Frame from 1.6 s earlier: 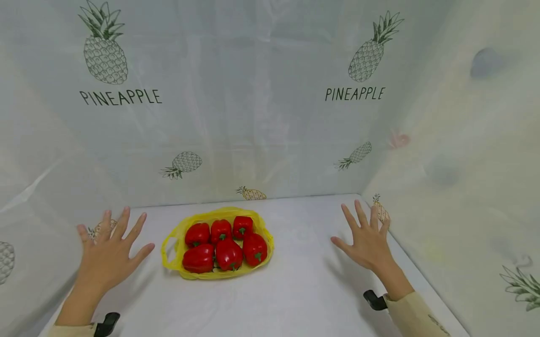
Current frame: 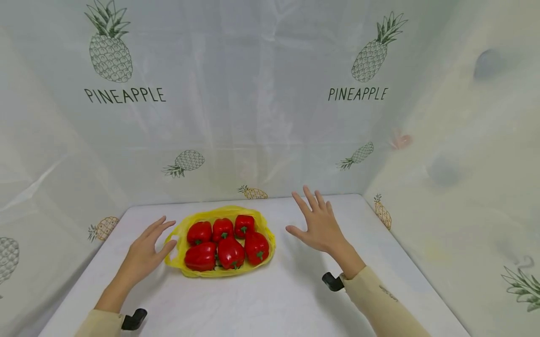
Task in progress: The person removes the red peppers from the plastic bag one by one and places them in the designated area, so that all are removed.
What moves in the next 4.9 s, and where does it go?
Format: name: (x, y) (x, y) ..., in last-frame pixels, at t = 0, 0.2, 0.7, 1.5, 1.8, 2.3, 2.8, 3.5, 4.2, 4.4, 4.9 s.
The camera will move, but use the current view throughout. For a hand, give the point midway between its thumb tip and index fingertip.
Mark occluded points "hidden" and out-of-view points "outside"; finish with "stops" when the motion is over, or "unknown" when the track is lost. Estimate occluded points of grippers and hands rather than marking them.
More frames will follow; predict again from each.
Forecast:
left hand: (172, 235) (176, 235) (182, 237) (186, 243) (186, 244) (186, 249) (186, 247) (185, 243) stops

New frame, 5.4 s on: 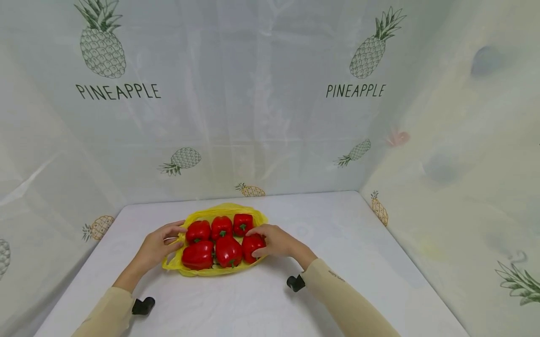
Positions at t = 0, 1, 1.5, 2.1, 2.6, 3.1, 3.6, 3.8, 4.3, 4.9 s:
red bell pepper: (254, 247) (270, 231) (290, 223) (301, 224) stops
right hand: (249, 249) (267, 231) (286, 223) (299, 224) (298, 225) (296, 224) (298, 225) (298, 224) (297, 224) (293, 219)

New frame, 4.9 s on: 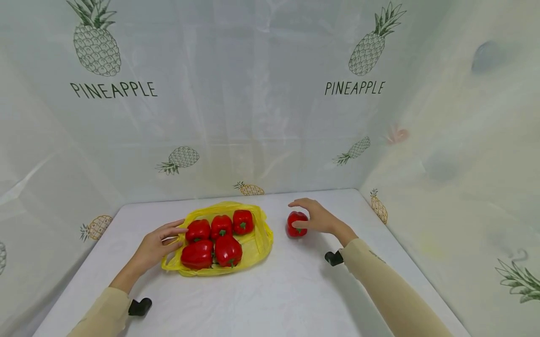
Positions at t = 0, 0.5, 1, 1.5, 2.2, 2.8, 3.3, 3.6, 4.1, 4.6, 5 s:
red bell pepper: (228, 251) (228, 251) (228, 251) (228, 251) (228, 252) (228, 251) (229, 252) (229, 252) (234, 249) (249, 238) (261, 228)
right hand: (292, 218) (269, 219) (242, 232) (228, 245) (226, 254) (223, 257) (223, 257) (223, 257) (229, 253) (244, 242) (257, 231)

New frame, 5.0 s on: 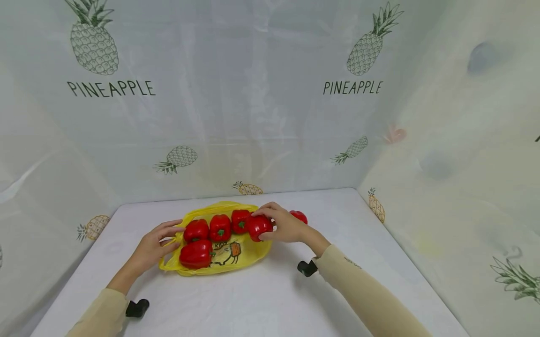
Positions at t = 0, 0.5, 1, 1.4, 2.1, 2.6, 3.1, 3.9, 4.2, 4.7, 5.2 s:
red bell pepper: (260, 227) (276, 216) (292, 210) (306, 206) (322, 209) (324, 214) (324, 220) stops
right hand: (256, 230) (273, 219) (289, 212) (304, 208) (322, 210) (324, 215) (323, 220) (325, 221) (326, 220) (319, 211) (302, 209)

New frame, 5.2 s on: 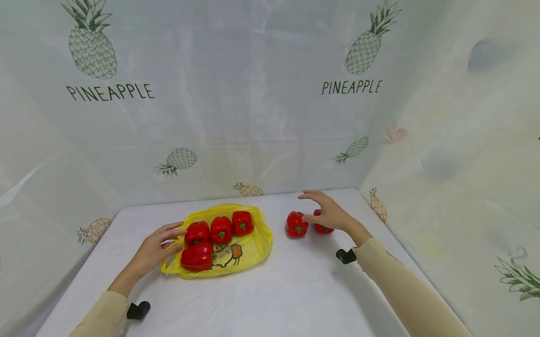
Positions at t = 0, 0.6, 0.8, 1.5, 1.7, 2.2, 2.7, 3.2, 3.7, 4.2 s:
red bell pepper: (197, 256) (197, 256) (197, 256) (197, 256) (197, 256) (197, 256) (198, 257) (201, 258) (204, 261) (207, 261)
right hand: (303, 210) (277, 215) (264, 219) (217, 243) (209, 247) (197, 257) (193, 263) (196, 264) (200, 264) (201, 265)

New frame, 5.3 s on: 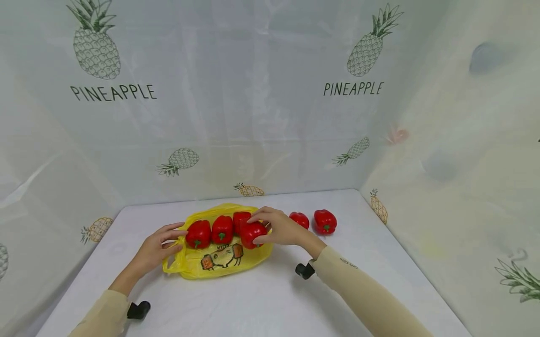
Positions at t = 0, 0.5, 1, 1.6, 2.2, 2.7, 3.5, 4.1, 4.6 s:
red bell pepper: (254, 234) (287, 215) (320, 206) (347, 207) (351, 217) stops
right hand: (250, 236) (287, 217) (321, 206) (350, 207) (354, 218) (353, 221) (352, 221) (337, 213) (296, 215)

